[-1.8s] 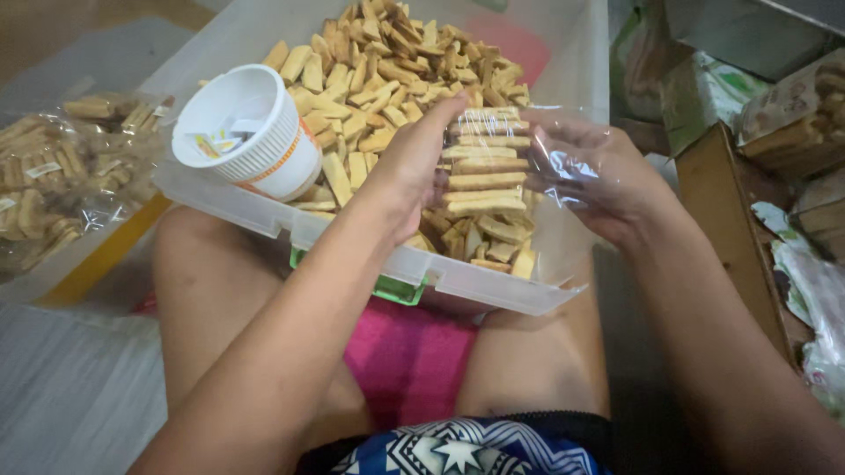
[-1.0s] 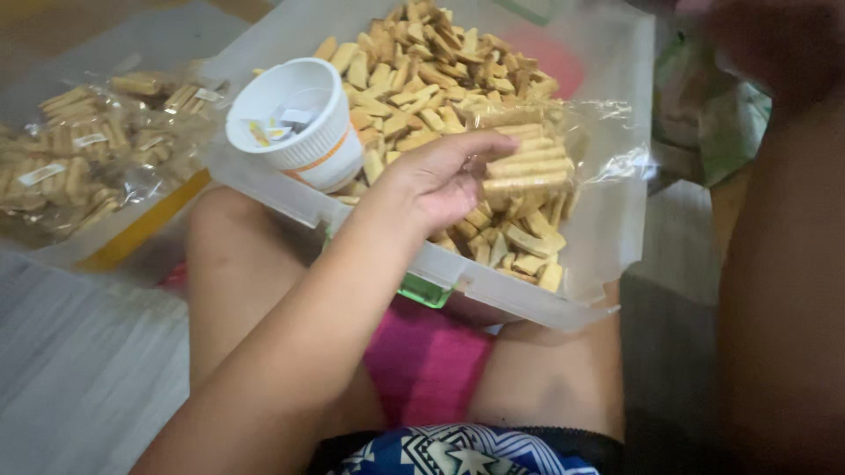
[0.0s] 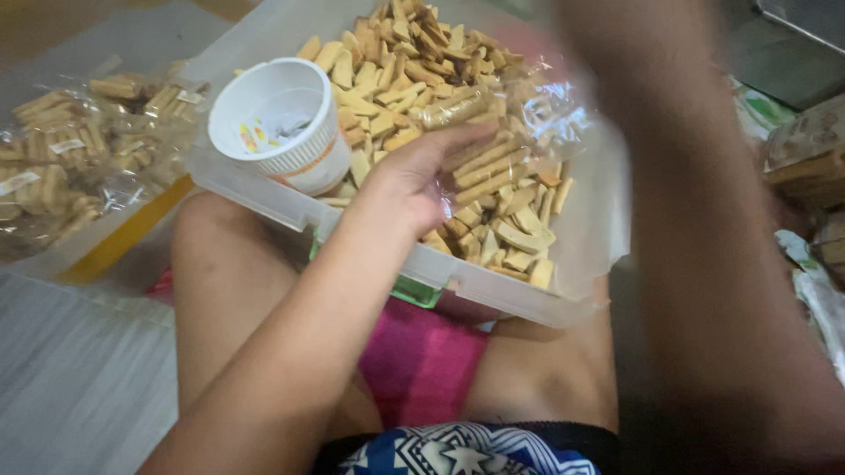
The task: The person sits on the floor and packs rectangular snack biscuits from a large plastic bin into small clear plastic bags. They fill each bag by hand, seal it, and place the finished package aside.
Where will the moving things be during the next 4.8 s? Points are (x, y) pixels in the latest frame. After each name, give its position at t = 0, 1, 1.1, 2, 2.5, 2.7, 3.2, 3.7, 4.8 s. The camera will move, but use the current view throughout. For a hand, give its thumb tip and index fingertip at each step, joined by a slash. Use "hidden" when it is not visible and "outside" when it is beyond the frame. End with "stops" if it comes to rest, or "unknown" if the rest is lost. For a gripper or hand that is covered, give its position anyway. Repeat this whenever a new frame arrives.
clear bag filled with biscuits: (486, 142) (506, 152) (508, 149) (508, 146) (509, 145) (511, 147) (535, 123) (569, 159) hidden
small white and yellow paper label: hidden (534, 142) (539, 141) (520, 149) (523, 148) (521, 154) (538, 134) (561, 166) hidden
left hand: (480, 131)/(488, 122) (509, 143)/(510, 129) (508, 143)/(505, 127) (506, 140)/(512, 127) (507, 136)/(516, 129) (509, 139)/(516, 128) (516, 118)/(522, 92) (493, 149)/(490, 98) (300, 18)/(286, 39)
right hand: outside/(537, 7) (556, 147)/(555, 150) (563, 139)/(561, 133) (569, 133)/(550, 128) (576, 136)/(557, 131) (574, 143)/(553, 138) (614, 121)/(612, 112) (640, 81)/(642, 67) (440, 231)/(415, 179)

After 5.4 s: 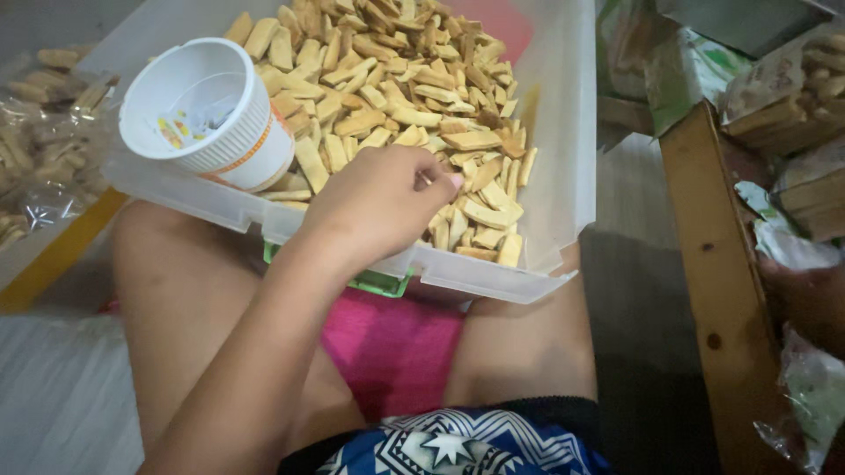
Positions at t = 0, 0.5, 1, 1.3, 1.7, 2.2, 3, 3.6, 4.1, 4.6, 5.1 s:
small clear plastic bag: hidden (545, 151) (464, 72) (436, 94) (415, 114) (435, 110) (463, 114) (458, 88) (425, 67) (439, 66) (449, 73)
golden rectangular biscuit: hidden hidden hidden hidden hidden hidden hidden hidden hidden (448, 146) (595, 35)
left hand: (457, 186)/(441, 193) (476, 88)/(483, 66) (461, 146)/(454, 135) (449, 130)/(448, 136) (407, 70)/(422, 127) (409, 60)/(437, 114) (421, 72)/(422, 95) (419, 86)/(430, 94) (388, 70)/(402, 76) (397, 72)/(407, 83) (401, 80)/(411, 79)
right hand: (757, 248)/(771, 250) (582, 156)/(565, 147) (515, 63)/(507, 66) (516, 55)/(496, 63) (497, 124)/(484, 127) (457, 131)/(455, 105) (527, 96)/(504, 90) (487, 120)/(477, 99) (456, 170)/(442, 149) (450, 151)/(445, 124) (617, 67)/(634, 33)

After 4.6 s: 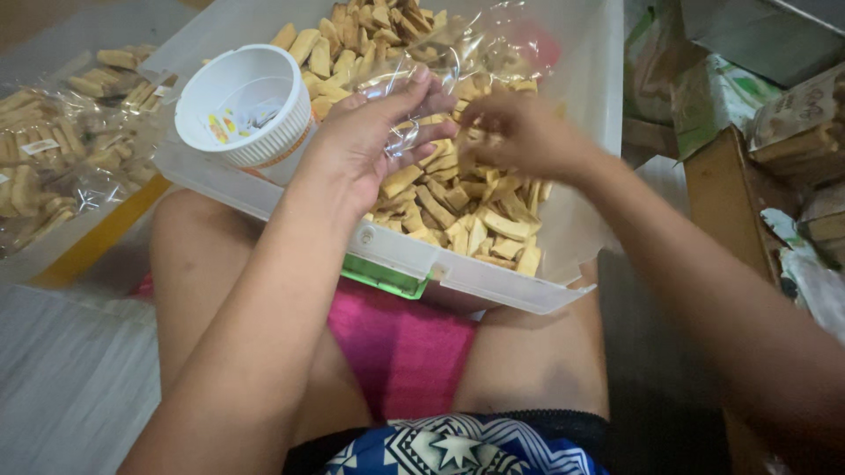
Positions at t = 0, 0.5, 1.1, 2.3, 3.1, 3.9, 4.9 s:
small clear plastic bag: (462, 69) (472, 76) (480, 77) (482, 76) (503, 104) (493, 101) (498, 93)
golden rectangular biscuit: (467, 148) (618, 39) (612, 42) (619, 52) (550, 100) (469, 142) (480, 138)
left hand: (421, 74)/(430, 85) (426, 82)/(434, 81) (442, 95)/(453, 95) (442, 89)/(452, 92) (468, 104)/(481, 111) (466, 109)/(475, 109) (467, 121)/(476, 124)
right hand: (470, 153)/(465, 127) (639, 70)/(657, 37) (647, 54)/(629, 31) (655, 70)/(643, 52) (576, 121)/(576, 90) (504, 155)/(498, 126) (512, 160)/(505, 132)

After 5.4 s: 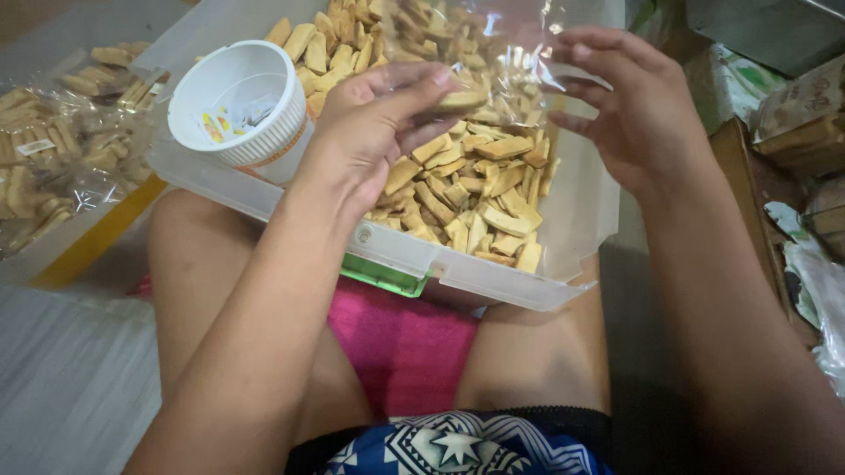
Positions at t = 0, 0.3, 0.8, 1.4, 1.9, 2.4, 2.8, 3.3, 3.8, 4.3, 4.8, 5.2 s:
small clear plastic bag: (473, 63) (455, 50) (442, 47) (459, 60) (478, 68) (507, 85) (514, 80) (502, 86) (440, 48) (473, 55) (455, 51) (476, 55)
golden rectangular biscuit: (452, 100) (452, 84) (436, 80) (453, 94) (461, 105) (487, 136) (484, 128) (473, 137) (429, 79) (447, 97) (436, 88) (447, 94)
browned rectangular biscuit: hidden hidden hidden (566, 25) (566, 47) (559, 49) (505, 103) (481, 114) (422, 59) (447, 76) (432, 67) (447, 72)
pale long biscuit: hidden hidden hidden hidden hidden hidden hidden hidden hidden hidden (577, 19) (618, 29)
left hand: (440, 82)/(443, 73) (429, 67)/(424, 56) (416, 63)/(415, 58) (430, 73)/(438, 67) (439, 81)/(445, 74) (463, 108)/(477, 93) (465, 93)/(485, 100) (465, 105)/(480, 95) (405, 55)/(409, 54) (441, 71)/(446, 61) (415, 61)/(424, 56) (430, 64)/(449, 65)
right hand: (572, 67)/(566, 51) (467, 143)/(459, 115) (495, 87)/(501, 76) (609, 33)/(586, 42) (616, 44)/(596, 42) (595, 75)/(573, 52) (531, 126)/(527, 93) (514, 133)/(504, 108) (505, 101)/(519, 90) (470, 147)/(469, 137) (600, 44)/(581, 49) (677, 49)/(653, 56)

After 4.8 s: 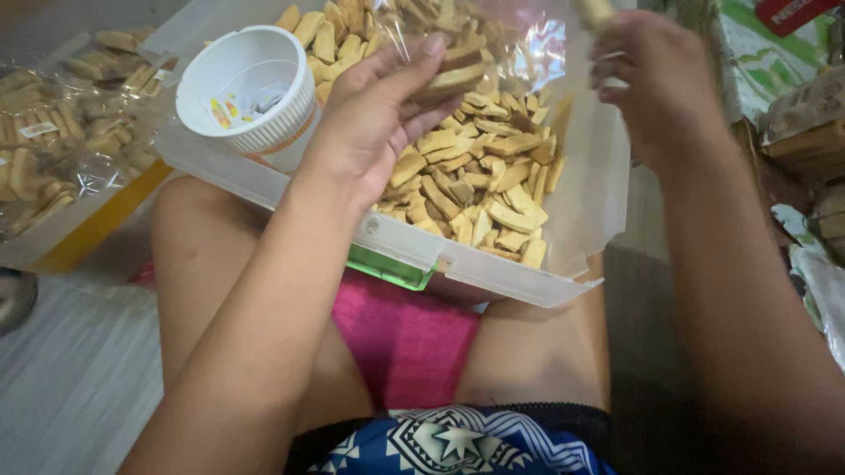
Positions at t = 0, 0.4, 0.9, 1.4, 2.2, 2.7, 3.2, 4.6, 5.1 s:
small clear plastic bag: (473, 42) (494, 46) (496, 50) (528, 76) (489, 67) (479, 64) (460, 56) (481, 64) (515, 77)
golden rectangular biscuit: (452, 79) (463, 85) (459, 83) (499, 129) (463, 113) (452, 109) (434, 93) (451, 106) (474, 128)
browned rectangular biscuit: (449, 58) (464, 62) (460, 57) (504, 108) (464, 94) (453, 89) (435, 73) (455, 84) (479, 109)
pale long biscuit: (594, 13) (639, 22) (626, 43) (542, 67) (472, 72) (464, 69) (443, 51) (468, 64) (492, 90)
golden rectangular biscuit: hidden hidden hidden hidden hidden hidden hidden (605, 37) (571, 58)
left hand: (432, 51)/(440, 47) (448, 53)/(466, 56) (441, 53)/(471, 46) (493, 99)/(505, 79) (466, 67)/(470, 51) (454, 57)/(460, 56) (425, 41)/(435, 46) (452, 53)/(457, 59) (480, 76)/(490, 73)
right hand: (617, 39)/(597, 44) (698, 43)/(673, 50) (690, 49)/(658, 54) (585, 96)/(594, 54) (598, 65)/(593, 53) (537, 160)/(523, 143) (515, 187)/(511, 163) (619, 64)/(641, 45) (588, 84)/(620, 56)

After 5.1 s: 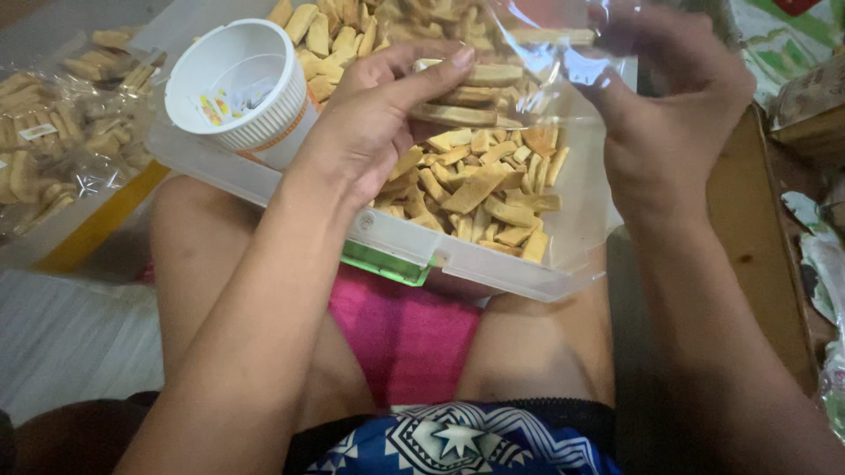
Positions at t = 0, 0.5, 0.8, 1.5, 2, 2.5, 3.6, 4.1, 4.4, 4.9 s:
small clear plastic bag: (495, 59) (502, 70) (502, 77) (452, 66) (449, 66) (444, 65) (444, 69) (449, 69) (445, 69) (449, 78)
golden rectangular biscuit: (456, 115) (468, 132) (473, 148) (428, 122) (425, 125) (418, 125) (419, 131) (420, 132) (421, 137) (427, 143)
browned rectangular biscuit: (459, 95) (473, 116) (479, 129) (423, 105) (421, 109) (413, 107) (416, 113) (417, 116) (417, 119) (425, 127)
pale long biscuit: (473, 74) (486, 95) (499, 109) (430, 82) (427, 85) (418, 85) (420, 90) (422, 93) (425, 97) (431, 106)
golden rectangular biscuit: (552, 37) (500, 19) (508, 18) (455, 13) (421, 11) (416, 8) (415, 9) (424, 8) (422, 13) (433, 21)
golden brown biscuit: hidden hidden hidden hidden hidden hidden (463, 207) (604, 29) (544, 31) (456, 54)
left hand: (459, 59)/(470, 56) (483, 87)/(495, 67) (476, 64)/(492, 48) (404, 5)/(420, 15) (399, 6)/(428, 26) (382, 8)/(412, 22) (393, 13)/(416, 20) (397, 2)/(423, 30) (401, 14)/(429, 33) (416, 27)/(437, 42)
right hand: (570, 65)/(602, 33) (527, 50)/(552, 15) (533, 47)/(564, 19) (567, 34)/(565, 1) (457, 155)/(446, 135) (455, 166)/(451, 141) (480, 223)/(477, 226) (616, 55)/(621, 34) (570, 50)/(579, 24) (475, 93)/(501, 37)

